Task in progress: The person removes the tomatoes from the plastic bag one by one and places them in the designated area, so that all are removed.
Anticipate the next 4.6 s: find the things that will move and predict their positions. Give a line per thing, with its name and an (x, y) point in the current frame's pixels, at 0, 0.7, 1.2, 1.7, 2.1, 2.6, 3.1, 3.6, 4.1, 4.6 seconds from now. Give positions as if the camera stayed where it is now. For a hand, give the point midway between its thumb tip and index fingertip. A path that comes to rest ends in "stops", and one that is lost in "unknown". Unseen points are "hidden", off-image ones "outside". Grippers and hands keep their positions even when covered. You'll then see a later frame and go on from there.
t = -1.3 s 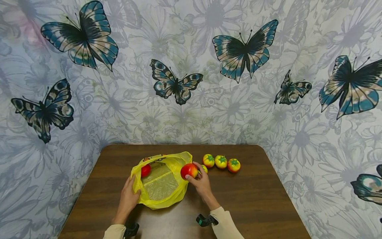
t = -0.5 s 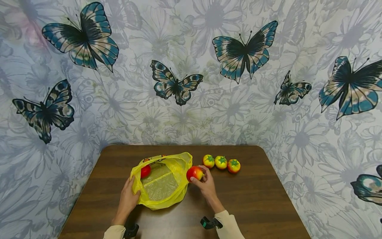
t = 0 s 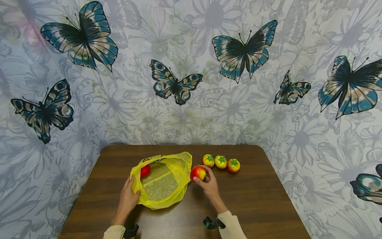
red and yellow tomato: (198, 174) (202, 173) (207, 173) (210, 175) (213, 176) (216, 176) stops
right hand: (198, 172) (202, 172) (206, 172) (209, 173) (212, 173) (215, 174) stops

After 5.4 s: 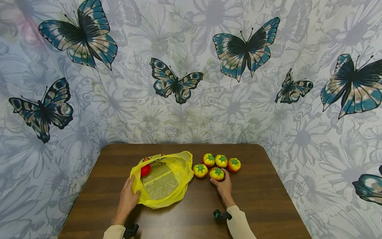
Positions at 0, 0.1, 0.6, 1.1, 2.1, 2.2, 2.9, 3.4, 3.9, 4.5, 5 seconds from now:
right hand: (217, 175) (217, 175) (217, 176) (220, 172) (215, 163) (212, 163) (198, 167) (186, 171) (176, 174) (168, 177) (158, 180)

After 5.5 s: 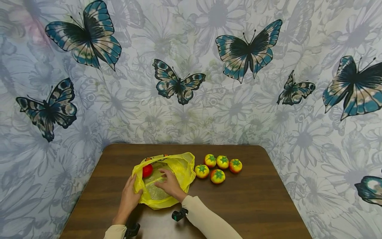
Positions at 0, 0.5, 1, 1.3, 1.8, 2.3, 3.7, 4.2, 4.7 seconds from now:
red and yellow tomato: (147, 171) (147, 171) (147, 171) (147, 171) (147, 171) (151, 169) (153, 168) (153, 169) (157, 168)
right hand: (155, 178) (153, 175) (150, 172) (149, 172) (148, 171) (149, 171) (153, 169) (153, 169) (157, 168)

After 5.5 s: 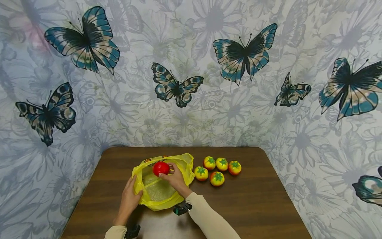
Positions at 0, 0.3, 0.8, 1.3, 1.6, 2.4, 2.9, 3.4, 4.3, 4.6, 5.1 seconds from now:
red and yellow tomato: (162, 169) (165, 169) (169, 167) (174, 167) (176, 166) (183, 164) (188, 164) (192, 163) (198, 163) (199, 164) (203, 166)
right hand: (162, 170) (165, 168) (170, 166) (174, 166) (177, 165) (184, 162) (186, 162) (191, 161) (199, 161) (200, 163) (202, 165)

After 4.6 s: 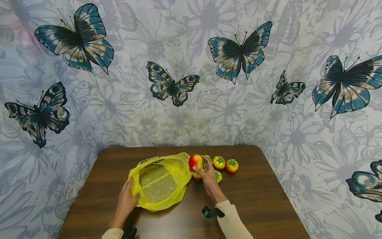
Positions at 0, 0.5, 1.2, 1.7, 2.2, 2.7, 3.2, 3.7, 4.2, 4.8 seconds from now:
red and yellow tomato: (196, 163) (199, 165) (204, 166) (208, 167) (214, 169) (218, 170) (221, 172) (224, 174) (227, 175) (229, 176)
right hand: (197, 162) (199, 164) (205, 165) (208, 167) (214, 168) (218, 170) (222, 172) (225, 173) (228, 175) (230, 176)

